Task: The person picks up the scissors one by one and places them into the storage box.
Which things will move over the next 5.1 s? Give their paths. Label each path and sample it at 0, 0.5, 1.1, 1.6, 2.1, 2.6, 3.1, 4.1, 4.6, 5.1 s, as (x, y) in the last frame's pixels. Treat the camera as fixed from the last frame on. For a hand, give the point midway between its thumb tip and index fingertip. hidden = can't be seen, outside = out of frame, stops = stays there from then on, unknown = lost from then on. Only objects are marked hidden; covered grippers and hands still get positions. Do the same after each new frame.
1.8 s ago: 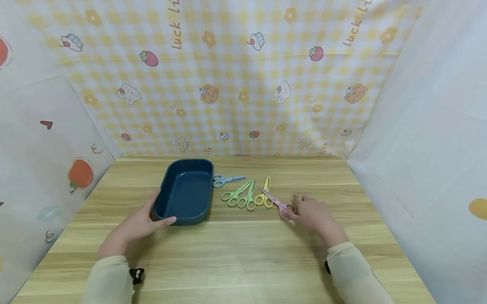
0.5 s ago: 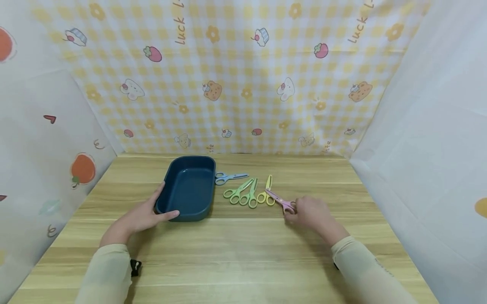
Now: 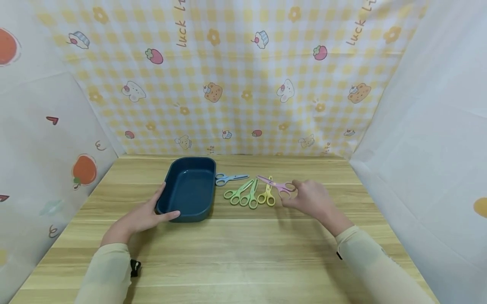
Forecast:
pink scissors: (276, 185) (258, 172) (218, 160) (195, 178) (193, 195) (193, 202) stops
right hand: (286, 195) (266, 180) (228, 169) (203, 185) (199, 206) (199, 208) (202, 197) (246, 178) (263, 194) (268, 207)

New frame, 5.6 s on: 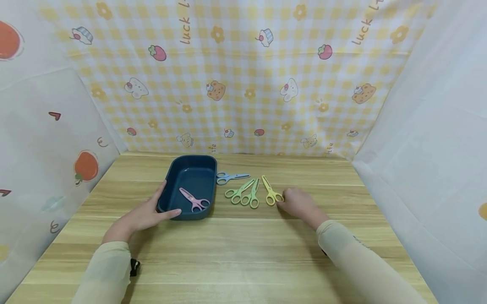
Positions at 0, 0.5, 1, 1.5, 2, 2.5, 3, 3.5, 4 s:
yellow scissors: (271, 192) (271, 191) (271, 191) (272, 190) (269, 178) (254, 167) (231, 161) (212, 169) (201, 183)
right hand: (280, 206) (273, 208) (275, 206) (275, 204) (274, 188) (259, 171) (234, 166) (211, 175) (200, 185)

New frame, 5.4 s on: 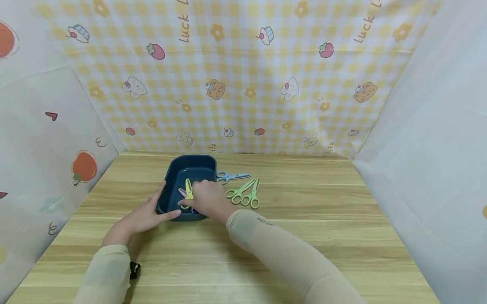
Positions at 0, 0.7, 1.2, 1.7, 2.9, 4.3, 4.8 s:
green scissors: (253, 195) (253, 195) (253, 195) (253, 195) (253, 196) (264, 196) (273, 195)
right hand: (186, 202) (210, 175) (232, 172) (239, 188) (247, 206) (266, 207) (275, 206)

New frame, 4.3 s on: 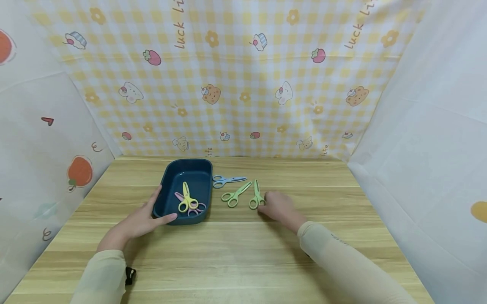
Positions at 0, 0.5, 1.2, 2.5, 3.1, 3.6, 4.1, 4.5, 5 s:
green scissors: (257, 196) (265, 196) (268, 193) (267, 195) (267, 194) (269, 189) (258, 169) (234, 163) (213, 161)
right hand: (262, 209) (271, 208) (271, 206) (269, 208) (269, 207) (273, 200) (260, 172) (237, 169) (216, 165)

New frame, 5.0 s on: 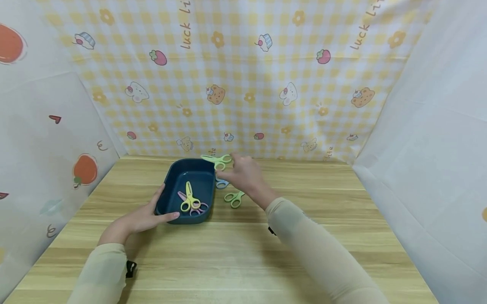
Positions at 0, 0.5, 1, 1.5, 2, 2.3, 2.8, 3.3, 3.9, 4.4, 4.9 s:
green scissors: (217, 160) (201, 168) (193, 177) (193, 185) stops
right hand: (219, 164) (203, 176) (193, 180) (194, 192) (198, 196) (198, 193) (203, 184) (217, 176) (233, 181) (231, 195) (229, 205)

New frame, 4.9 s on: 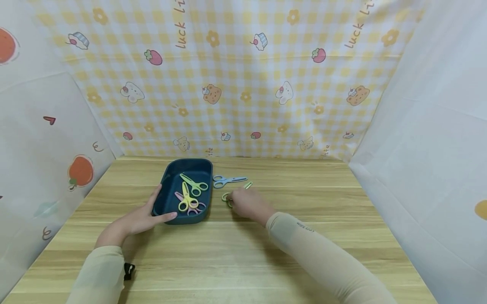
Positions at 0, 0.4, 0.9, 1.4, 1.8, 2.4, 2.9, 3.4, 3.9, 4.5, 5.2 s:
green scissors: (236, 194) (237, 194) (248, 197) (260, 197) (271, 195) (273, 195) (273, 195) (274, 195) (274, 189) (270, 179) (257, 170)
right hand: (226, 204) (227, 206) (241, 213) (261, 217) (276, 209) (279, 197) (278, 199) (279, 206) (280, 194) (276, 183) (261, 174)

